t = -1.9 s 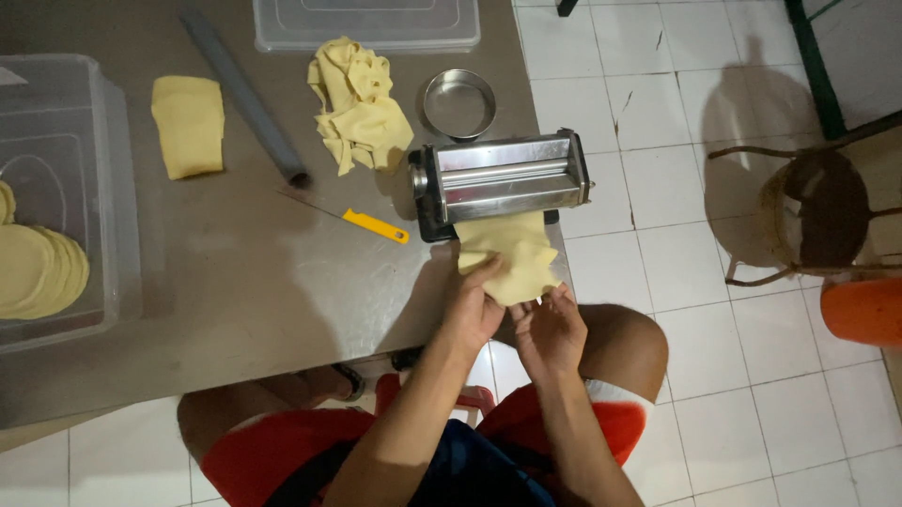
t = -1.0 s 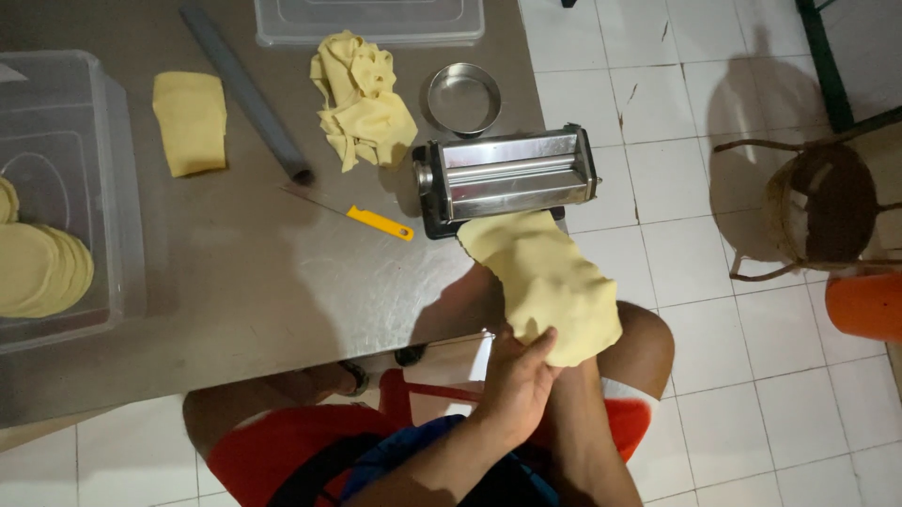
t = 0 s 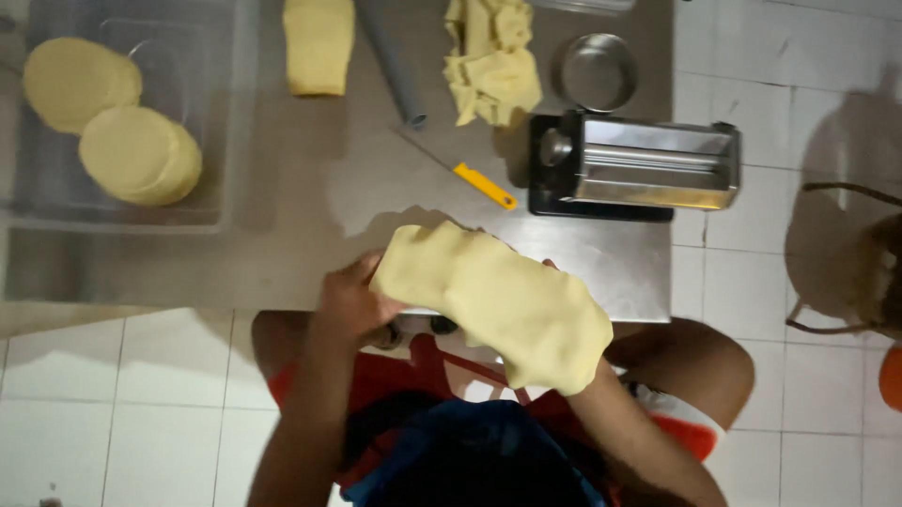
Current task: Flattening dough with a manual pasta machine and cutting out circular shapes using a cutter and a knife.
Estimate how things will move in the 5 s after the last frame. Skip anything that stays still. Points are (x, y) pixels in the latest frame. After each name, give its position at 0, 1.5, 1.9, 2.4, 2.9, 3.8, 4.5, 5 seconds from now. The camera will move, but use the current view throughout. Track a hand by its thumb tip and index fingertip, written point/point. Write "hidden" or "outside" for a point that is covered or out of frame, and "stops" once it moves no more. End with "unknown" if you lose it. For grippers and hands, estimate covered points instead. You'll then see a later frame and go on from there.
flattened dough sheet: (493, 299) (406, 256) (405, 257) (405, 257) (409, 261) (405, 261) (394, 262) (394, 262)
left hand: (413, 290)/(411, 266) (313, 256)/(315, 221) (342, 259)/(343, 228) (412, 276)/(396, 224) (341, 246)/(321, 209) (480, 218)/(488, 209) (455, 234)/(467, 207) (457, 258)/(473, 212)
right hand: (568, 257)/(527, 255) (500, 250)/(488, 213) (518, 265)/(518, 231) (437, 294)/(447, 242) (489, 310)/(507, 296) (488, 312)/(495, 303) (450, 273)/(463, 232) (581, 96)/(595, 47)

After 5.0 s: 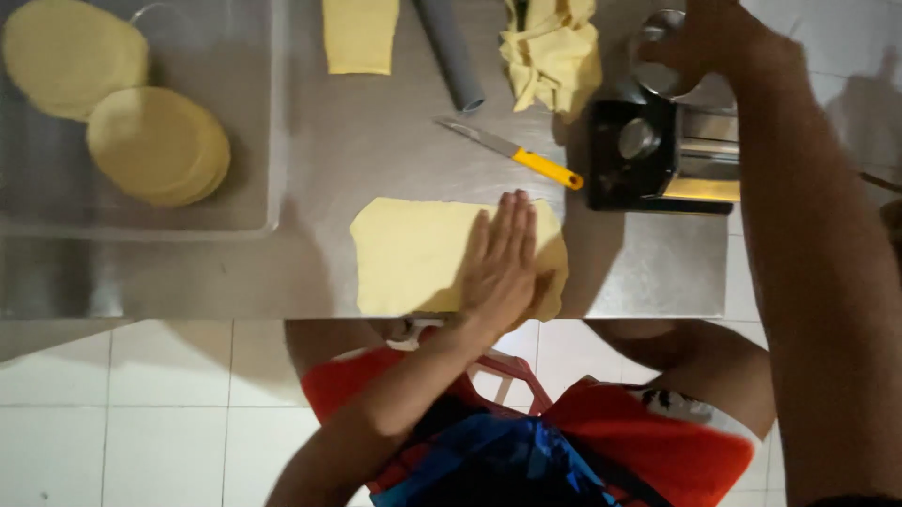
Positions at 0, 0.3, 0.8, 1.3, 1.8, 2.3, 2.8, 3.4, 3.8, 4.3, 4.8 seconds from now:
flattened dough sheet: (454, 258) (454, 258) (454, 258) (454, 258) (454, 258) (454, 258) (454, 258) (454, 258) (460, 261) (462, 262) (475, 261)
round metal ring cutter: (667, 54) (667, 58) (442, 261) (395, 266) (393, 269) (399, 259) stops
left hand: (517, 254)/(534, 205) (579, 267)/(541, 207) (378, 281)/(389, 265) (335, 287)/(330, 263) (322, 270)/(320, 254) (300, 247)/(300, 243) (296, 250)/(298, 248) (309, 247)/(308, 245) (522, 329)/(523, 310) (534, 349)/(528, 349) (296, 255)/(295, 257)
right hand: (646, 76)/(660, 21) (625, 93)/(650, 27) (458, 330)/(411, 223) (429, 253)/(420, 216) (456, 221)/(446, 208) (366, 307)/(361, 225) (461, 244)/(464, 198) (543, 319)/(545, 316) (559, 301)/(558, 300) (552, 327)/(562, 311) (363, 307)/(376, 233)

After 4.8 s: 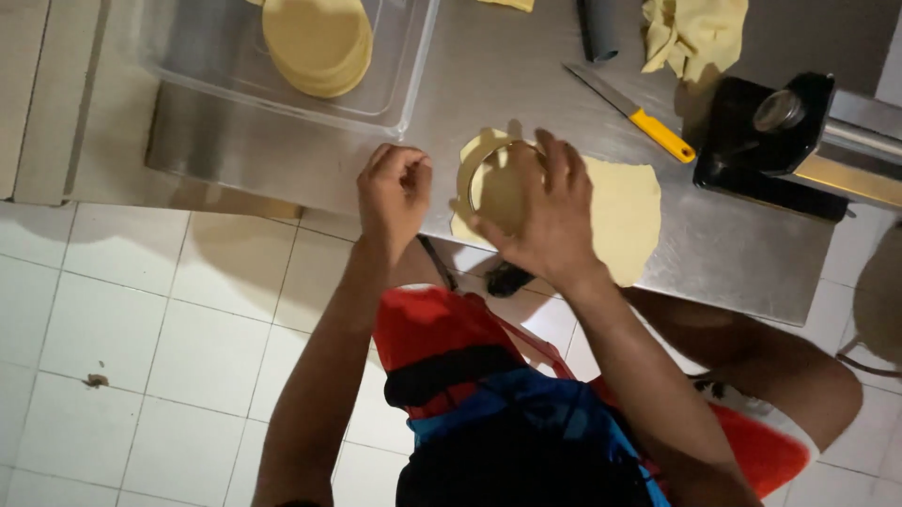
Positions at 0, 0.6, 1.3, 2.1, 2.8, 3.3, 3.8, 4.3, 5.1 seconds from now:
round metal ring cutter: (513, 190) (517, 194) (518, 194) (518, 193) (513, 195) (515, 192) (541, 182) (701, 186) (612, 215)
left hand: (422, 160)/(421, 161) (422, 158)/(423, 163) (418, 114)/(358, 60) (442, 173)/(447, 165) (441, 165)/(447, 160) (441, 166)/(447, 160) (439, 168)/(443, 166) (440, 170)/(446, 168) (447, 169)/(452, 163)
right hand: (476, 218)/(513, 146) (467, 226)/(507, 135) (471, 219)/(504, 148) (461, 216)/(497, 138) (468, 218)/(466, 156) (466, 213)/(472, 155) (499, 203)/(523, 125) (759, 179)/(700, 135) (614, 196)/(638, 159)

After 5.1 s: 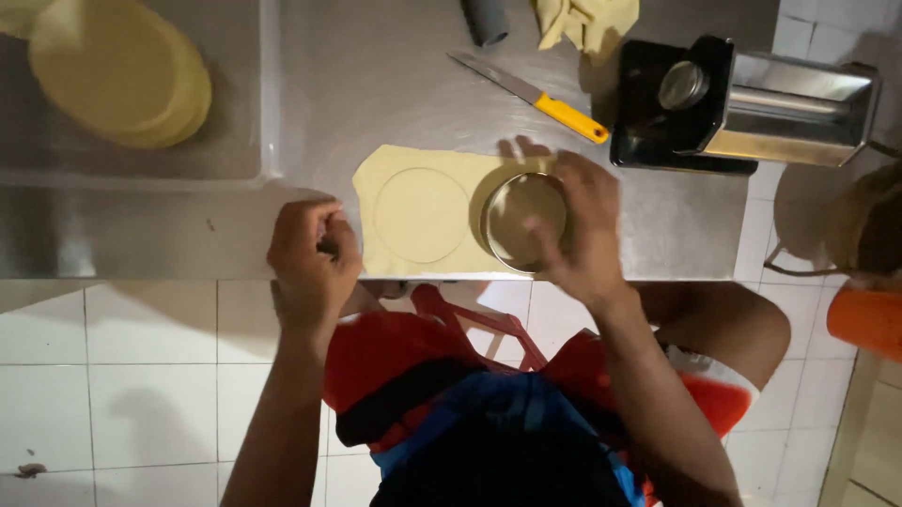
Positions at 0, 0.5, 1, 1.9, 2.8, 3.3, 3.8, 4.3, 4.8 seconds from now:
round metal ring cutter: (531, 223) (534, 221) (530, 217) (532, 218) (532, 217) (531, 215) (658, 233) (683, 222) (669, 226)
yellow-handled knife: (537, 100) (537, 100) (537, 100) (537, 100) (537, 100) (537, 100) (537, 100) (537, 100) (518, 100)
left hand: (335, 213)/(337, 207) (344, 205)/(347, 201) (339, 205)/(347, 197) (341, 203)/(347, 199) (349, 202)/(348, 200) (339, 202)/(343, 204) (341, 201)/(345, 203) (338, 206)/(342, 206) (356, 170)/(359, 157)
right hand: (524, 217)/(544, 169) (626, 202)/(621, 183) (475, 223)/(514, 158) (476, 225)/(503, 163) (475, 216)/(504, 162) (477, 231)/(498, 170) (640, 231)/(727, 187) (641, 209)/(628, 213) (536, 109)/(530, 106)

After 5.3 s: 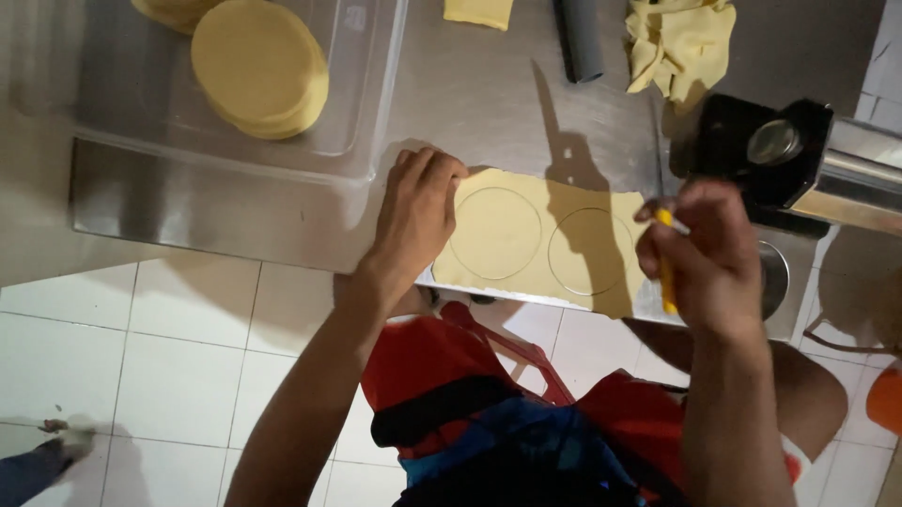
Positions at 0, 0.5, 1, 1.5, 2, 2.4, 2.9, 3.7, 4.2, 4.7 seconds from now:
yellow-handled knife: (664, 214) (697, 279) (603, 238) (558, 213) (559, 209) (561, 200) (574, 192) (597, 195) (605, 203) (616, 212)
right hand: (654, 233)/(682, 208) (704, 368)/(701, 255) (563, 239)/(582, 233) (522, 210)/(541, 208) (523, 207)/(543, 202) (525, 200)/(544, 195) (537, 192)/(558, 187) (562, 190)/(577, 192) (572, 195)/(586, 197) (585, 203)/(596, 204)

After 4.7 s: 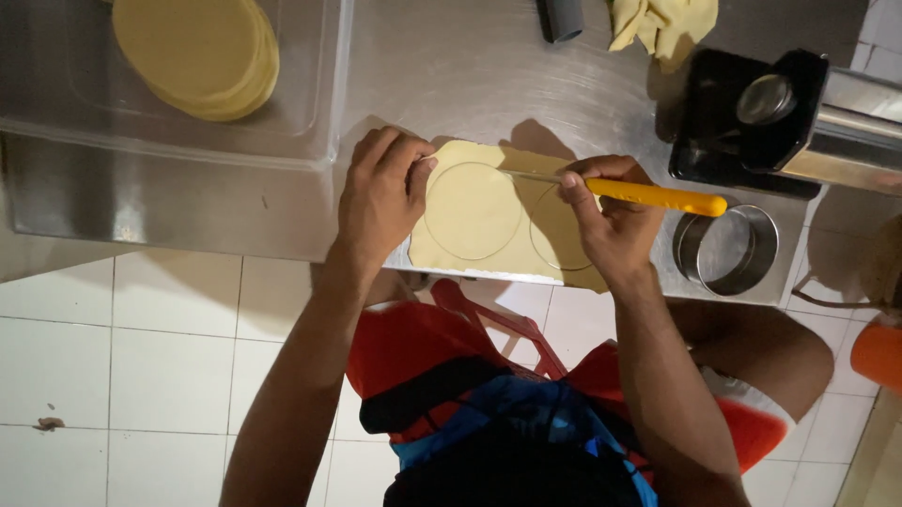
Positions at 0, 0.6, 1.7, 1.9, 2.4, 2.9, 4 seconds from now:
yellow-handled knife: (598, 186) (604, 210) (614, 237) (613, 241) (614, 250) (613, 257) (605, 268)
right hand: (565, 177)/(576, 178) (569, 194)/(580, 195) (587, 213)/(592, 218) (585, 216)/(591, 221) (585, 223)/(591, 226) (585, 233)/(592, 231) (571, 249)/(583, 247)

